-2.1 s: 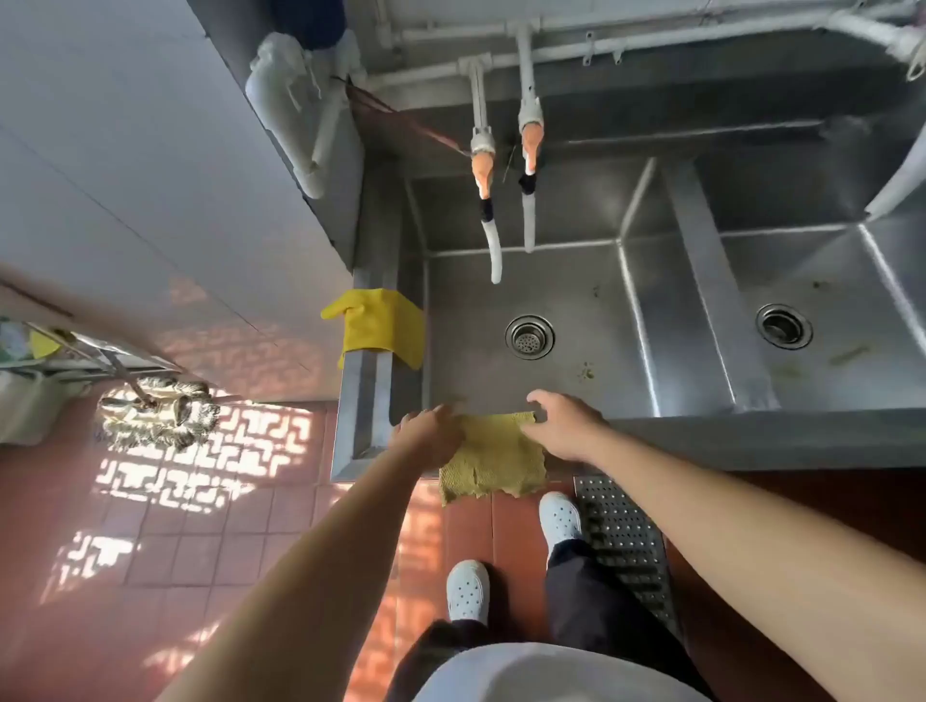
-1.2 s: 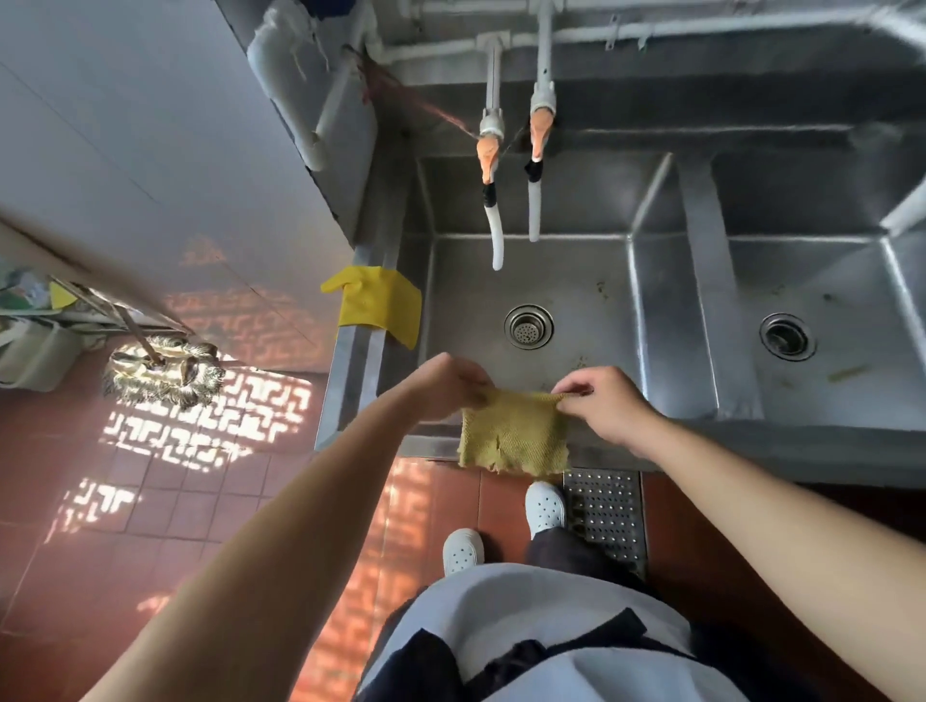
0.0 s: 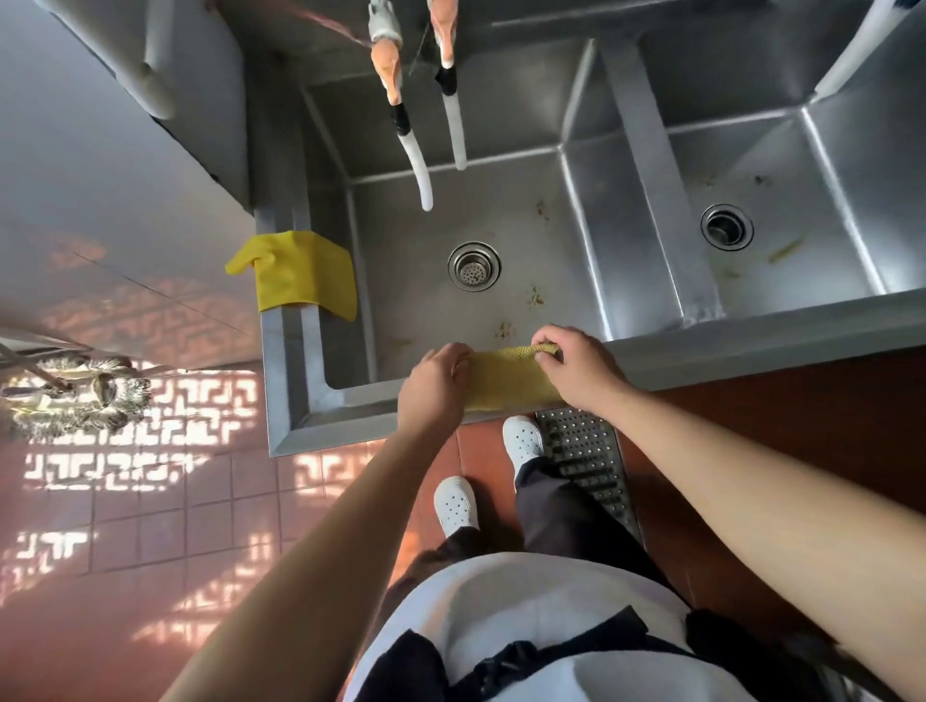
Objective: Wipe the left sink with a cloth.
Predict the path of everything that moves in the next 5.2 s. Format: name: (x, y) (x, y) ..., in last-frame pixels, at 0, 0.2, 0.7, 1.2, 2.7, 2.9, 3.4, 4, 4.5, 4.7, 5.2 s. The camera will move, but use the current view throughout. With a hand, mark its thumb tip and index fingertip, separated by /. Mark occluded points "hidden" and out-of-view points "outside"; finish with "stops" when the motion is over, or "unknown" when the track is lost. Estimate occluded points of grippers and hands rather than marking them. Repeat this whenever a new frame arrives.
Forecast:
yellow cleaning cloth: (509, 379) (504, 382) (498, 379) (518, 408) (520, 175) (529, 135) (543, 190) (572, 274) (535, 170) (559, 142) (568, 231)
left hand: (461, 363)/(470, 352) (464, 375)/(459, 346) (470, 418)/(484, 388) (474, 392)/(491, 386) (512, 177)/(515, 166) (516, 153)/(515, 134) (575, 211)/(550, 182) (572, 291)/(581, 278) (531, 168)/(539, 162) (561, 154)/(559, 151) (570, 251)/(580, 234)
right hand: (539, 354)/(533, 355) (540, 369)/(533, 348) (532, 400)/(508, 375) (553, 388)/(528, 386) (609, 133)/(618, 95) (610, 133)/(619, 92) (617, 130)/(624, 93) stops

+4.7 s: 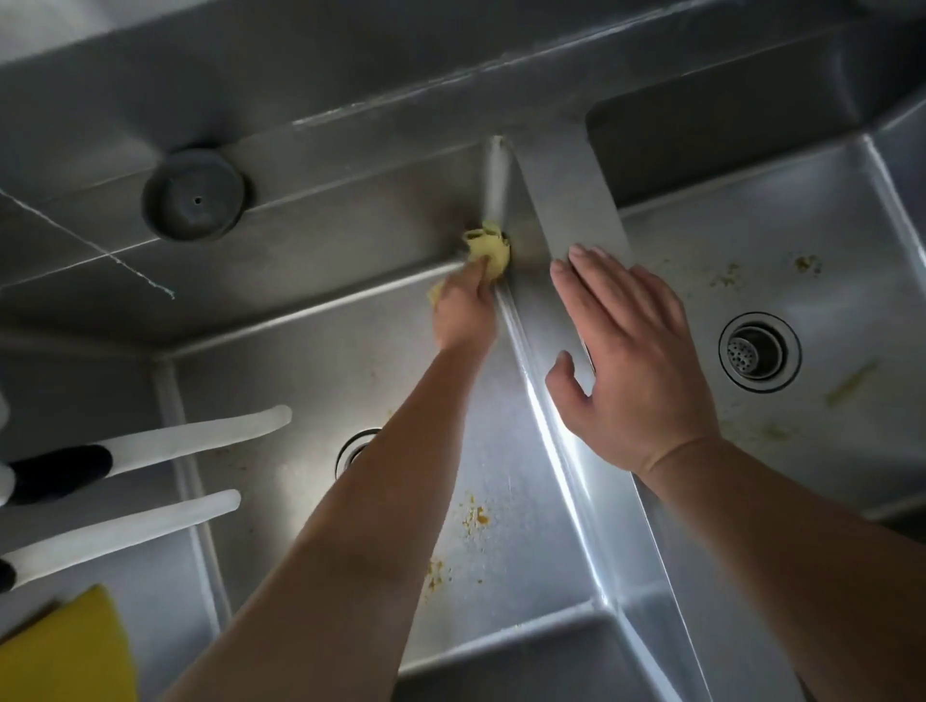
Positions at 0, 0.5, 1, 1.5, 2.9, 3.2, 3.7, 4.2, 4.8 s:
yellow cleaning cloth: (480, 258) (513, 395) (573, 595) (485, 595) (416, 439) (358, 310) (439, 440) (477, 625) (391, 480)
left hand: (484, 282)/(484, 267) (519, 432)/(533, 396) (565, 640)/(568, 631) (472, 598)/(490, 590) (339, 533)/(310, 501) (358, 584)/(314, 537) (356, 593)/(320, 538) (354, 591)/(322, 536) (350, 602)/(320, 537)
right hand: (568, 348)/(567, 261) (568, 354)/(568, 262) (572, 372)/(564, 291) (523, 630)/(531, 567) (417, 438)/(424, 441) (383, 325)/(363, 313) (449, 466)/(414, 452) (491, 633)/(480, 621) (410, 487)/(401, 480)

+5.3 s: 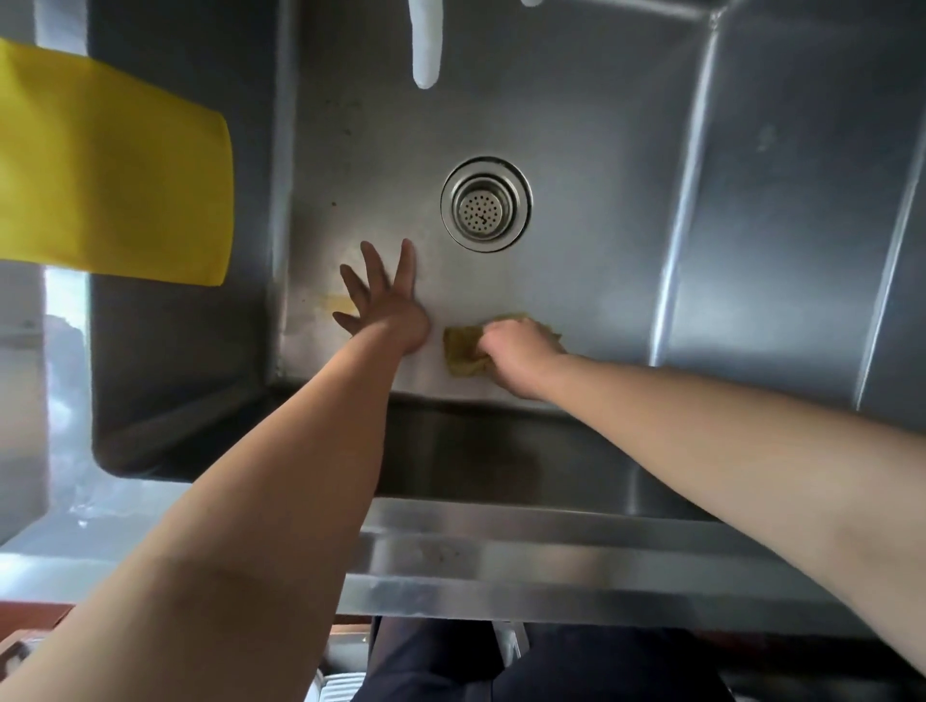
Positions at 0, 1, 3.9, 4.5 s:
yellow cleaning cloth: (480, 347) (511, 370) (330, 57) (334, 291)
left hand: (402, 323)/(404, 245) (471, 327)/(481, 254) (376, 111)/(356, 61) (349, 354)/(357, 300)
right hand: (497, 361)/(476, 362) (500, 337)/(483, 330) (476, 302)/(575, 221) (470, 363)/(464, 305)

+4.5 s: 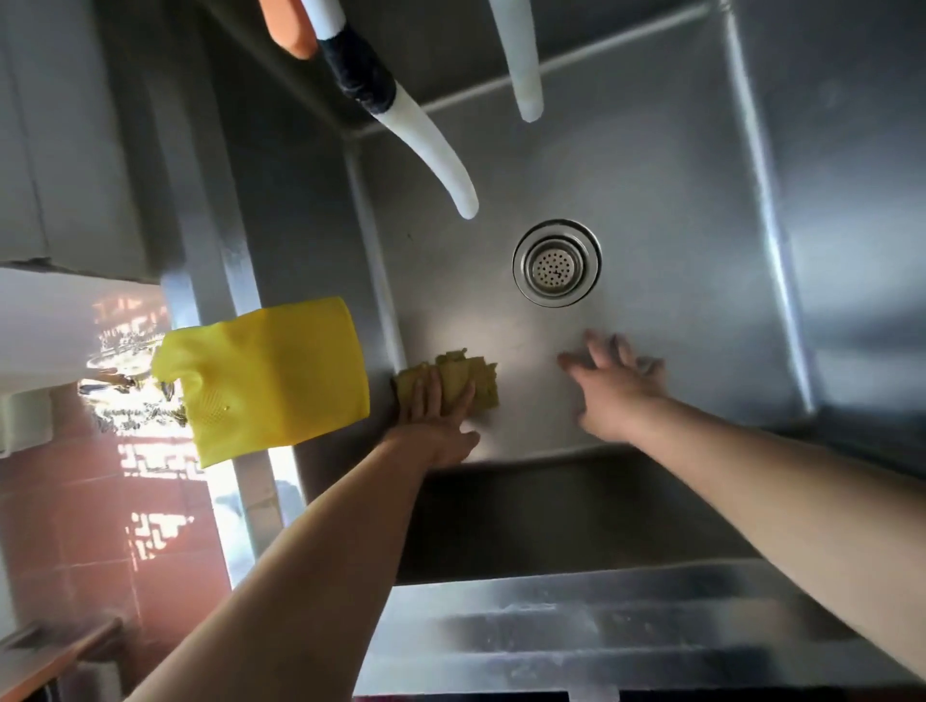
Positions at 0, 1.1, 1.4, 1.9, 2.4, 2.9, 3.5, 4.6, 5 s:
yellow cleaning cloth: (449, 384) (520, 430) (566, 458) (472, 331) (464, 370) (518, 436) (529, 387) (568, 269) (406, 150)
left hand: (476, 435)/(469, 384) (598, 491)/(556, 494) (555, 460)/(573, 455) (479, 369)/(489, 342) (529, 417)/(487, 379) (528, 321)/(520, 380) (539, 428)/(561, 404) (534, 297)/(567, 264) (425, 205)/(398, 169)
right hand: (588, 414)/(564, 360) (714, 502)/(727, 478) (718, 506)/(734, 485) (711, 504)/(724, 477) (714, 499)/(722, 463) (716, 501)/(726, 469) (715, 505)/(721, 447) (719, 504)/(729, 452) (720, 505)/(728, 446)

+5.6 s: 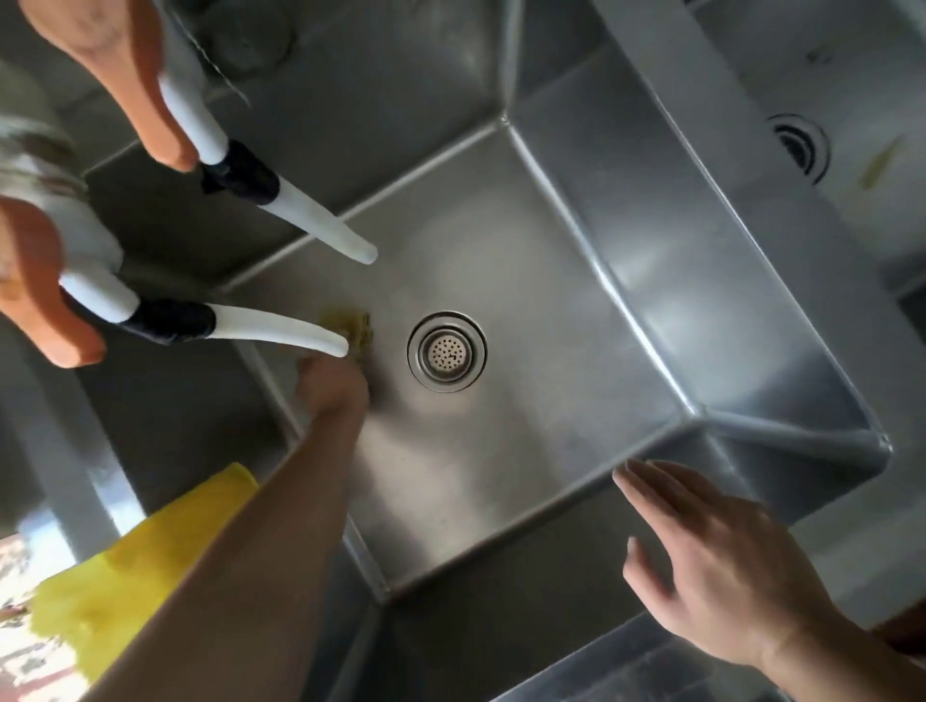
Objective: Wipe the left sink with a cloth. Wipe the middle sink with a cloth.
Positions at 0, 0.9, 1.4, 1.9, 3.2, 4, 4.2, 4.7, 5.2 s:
yellow cleaning cloth: (344, 331) (573, 471) outside outside outside outside outside outside (852, 115)
left hand: (343, 365)/(331, 348) (549, 493)/(561, 428) outside outside outside outside outside outside (850, 127)/(851, 118)
right hand: (637, 547)/(630, 487) (618, 542)/(611, 468) outside outside outside outside outside outside outside

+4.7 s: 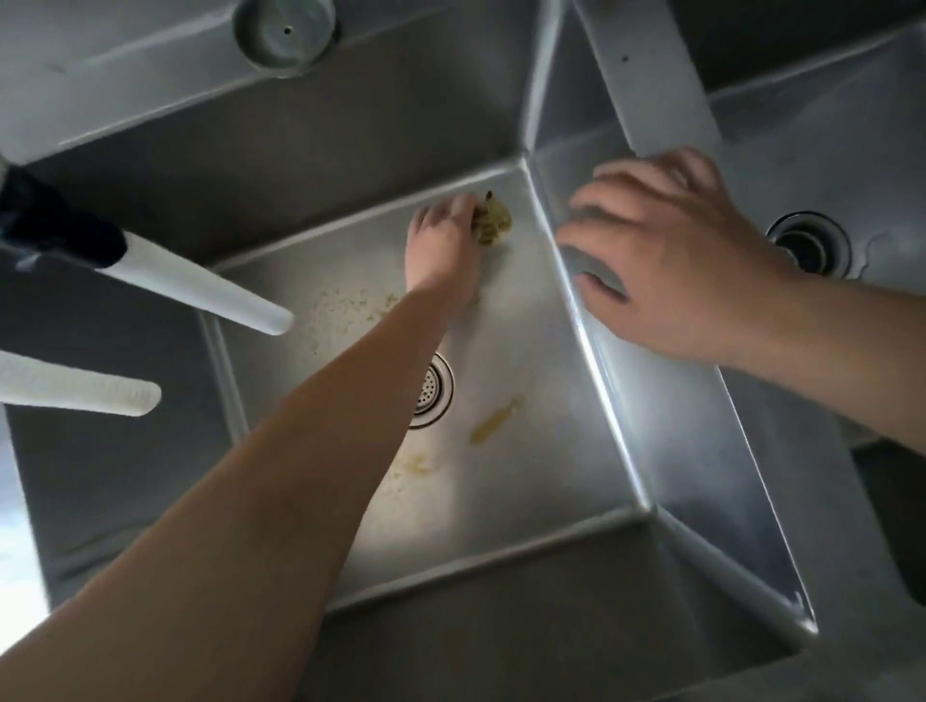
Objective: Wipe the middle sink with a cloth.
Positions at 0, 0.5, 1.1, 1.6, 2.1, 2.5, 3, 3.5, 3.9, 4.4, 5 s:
yellow cleaning cloth: (485, 221) (459, 373) (549, 341) (422, 435) (370, 275) (467, 366) (442, 255) (544, 473) (437, 509) (377, 482) (380, 283)
left hand: (471, 252)/(473, 215) (441, 390)/(466, 372) (545, 367)/(561, 341) (385, 460)/(422, 449) (357, 309)/(357, 268) (451, 402)/(465, 368) (437, 276)/(434, 249) (530, 462)/(548, 445) (427, 533)/(405, 495) (354, 526)/(345, 496) (120, 477)/(6, 407)
right hand: (588, 273)/(573, 243) (614, 308)/(595, 282) (607, 322)/(591, 266) (612, 317)/(599, 270) (606, 321)/(574, 265) (611, 315)/(563, 270) (606, 321)/(560, 273) (606, 323)/(572, 275) (478, 529)/(439, 421) (389, 465)/(376, 452) (384, 324)/(373, 294)

